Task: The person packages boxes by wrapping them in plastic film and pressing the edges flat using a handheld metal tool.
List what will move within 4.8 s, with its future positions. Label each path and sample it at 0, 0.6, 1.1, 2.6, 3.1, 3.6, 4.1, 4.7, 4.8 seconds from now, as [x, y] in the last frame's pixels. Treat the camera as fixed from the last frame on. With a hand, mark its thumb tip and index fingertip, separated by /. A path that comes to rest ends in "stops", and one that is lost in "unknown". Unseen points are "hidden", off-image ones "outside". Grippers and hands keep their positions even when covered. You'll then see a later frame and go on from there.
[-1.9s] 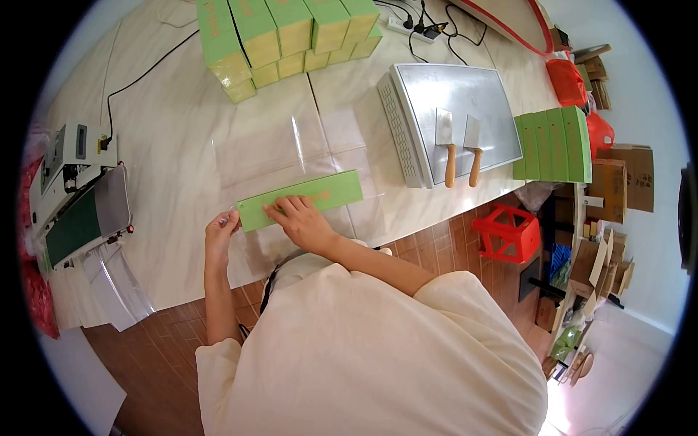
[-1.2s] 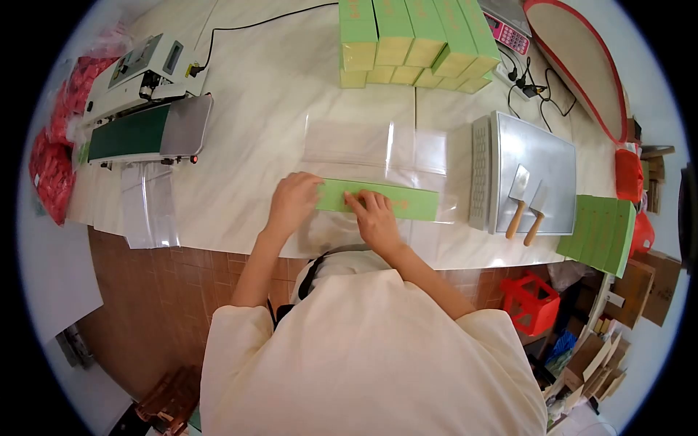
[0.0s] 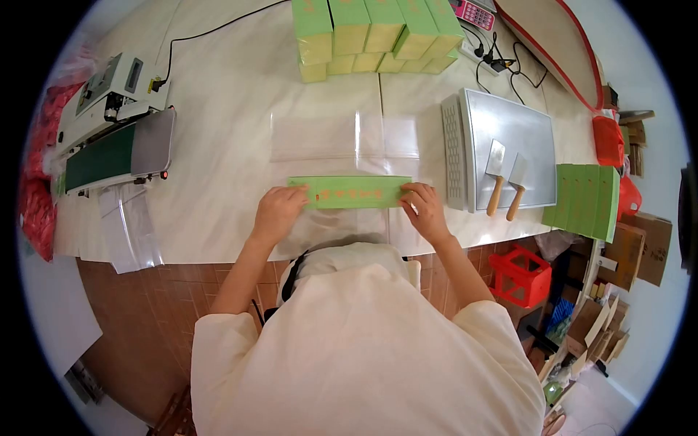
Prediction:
left hand: [306, 203]/[302, 197] [303, 201]/[300, 198] [300, 197]/[297, 195] [300, 191]/[295, 191] [302, 190]/[295, 190] [303, 191]/[297, 188] [309, 191]/[308, 173] stops
right hand: [402, 202]/[405, 200] [405, 200]/[407, 199] [407, 193]/[409, 190] [402, 196]/[407, 195] [401, 196]/[406, 195] [339, 211]/[325, 193] [330, 199]/[319, 186] [497, 182]/[510, 179] [493, 187]/[505, 187]

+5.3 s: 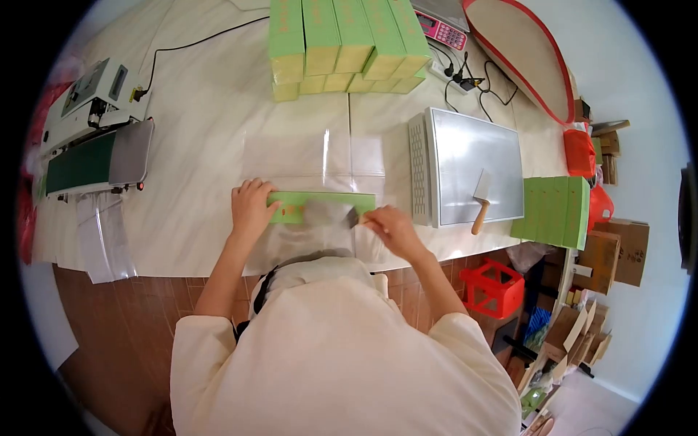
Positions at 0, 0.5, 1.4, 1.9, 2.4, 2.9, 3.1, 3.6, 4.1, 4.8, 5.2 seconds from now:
long green box with yellow ends: [316, 207] [316, 207] [318, 208] [323, 209] [325, 209] [306, 211] [305, 212] [285, 204] [300, 205] [306, 206] [309, 202]
clear plastic wrapping film: [318, 206] [318, 205] [321, 208] [326, 210] [327, 210] [307, 210] [305, 212] [285, 204] [300, 205] [306, 206] [309, 202]
metal spatula with wooden handle: [349, 217] [333, 213] [332, 216] [359, 227] [378, 228] [394, 217] [316, 226] [290, 210] [292, 189] [302, 223] [267, 211]
left hand: [276, 204]/[273, 194] [278, 205]/[274, 193] [279, 203]/[275, 193] [278, 204]/[274, 193] [278, 205]/[274, 194] [255, 205]/[245, 192] [238, 199]/[234, 194] [247, 193]/[251, 199] [249, 193]/[251, 198] [245, 195]/[249, 201] [242, 196]/[250, 202]
right hand: [368, 224]/[367, 216] [352, 216]/[350, 212] [336, 233]/[339, 231] [357, 243]/[365, 247] [375, 241]/[381, 247] [395, 234]/[400, 233] [336, 233]/[338, 228] [304, 212]/[309, 208] [306, 199]/[310, 197] [305, 241]/[313, 240] [271, 225]/[280, 224]

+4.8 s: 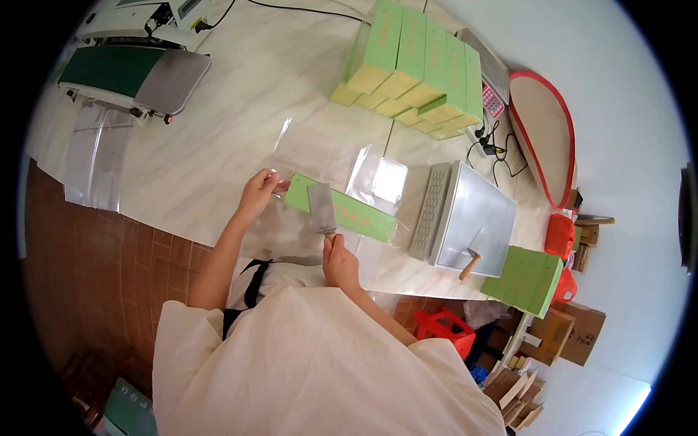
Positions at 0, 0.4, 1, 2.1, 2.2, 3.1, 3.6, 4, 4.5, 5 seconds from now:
long green box with yellow ends: [339, 209] [345, 207] [347, 208] [356, 211] [355, 211] [354, 211] [366, 212] [433, 245] [398, 226] [388, 222]
clear plastic wrapping film: [339, 209] [345, 207] [347, 208] [356, 211] [355, 211] [352, 211] [366, 212] [433, 245] [398, 226] [388, 222]
metal spatula with wooden handle: [325, 223] [298, 200] [371, 183] [468, 237] stops
metal spatula with wooden handle: [473, 254] [473, 254] [473, 254] [473, 254] [473, 254] [473, 254] [473, 254] [474, 253] [456, 242] [394, 255]
left hand: [276, 175]/[276, 183] [274, 175]/[277, 185] [272, 176]/[281, 184] [284, 179]/[281, 183] [281, 179]/[278, 182] [238, 176]/[258, 181] [306, 177]/[326, 154] [376, 205]/[368, 198] [374, 221]/[366, 221] [362, 209]/[356, 209]
right hand: [323, 242]/[329, 243] [298, 215]/[305, 217] [374, 198]/[363, 204] [395, 222]/[389, 222] [398, 223]/[393, 224] [334, 222]/[355, 190] [339, 236]/[366, 207] [475, 258]/[483, 263] [461, 263]/[463, 259] [420, 278]/[426, 275]

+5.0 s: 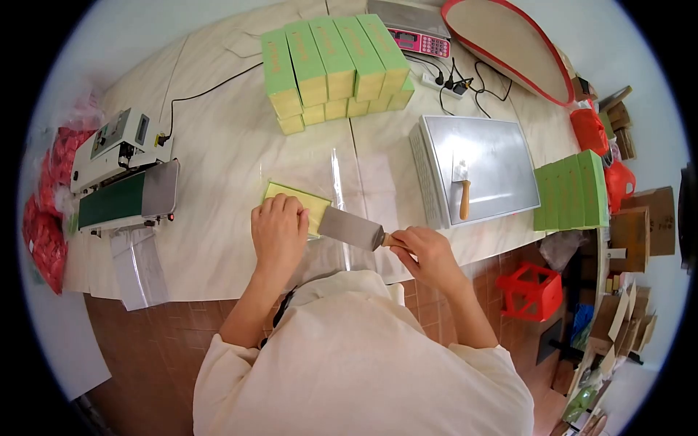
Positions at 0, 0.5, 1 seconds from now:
metal spatula with wooden handle: [371, 237] [347, 230] [346, 233]
left hand: [305, 210]/[298, 213] [296, 232]/[289, 229] [300, 213]/[292, 212]
right hand: [394, 248]/[398, 241] [366, 242]/[370, 237] [363, 248]/[367, 241]

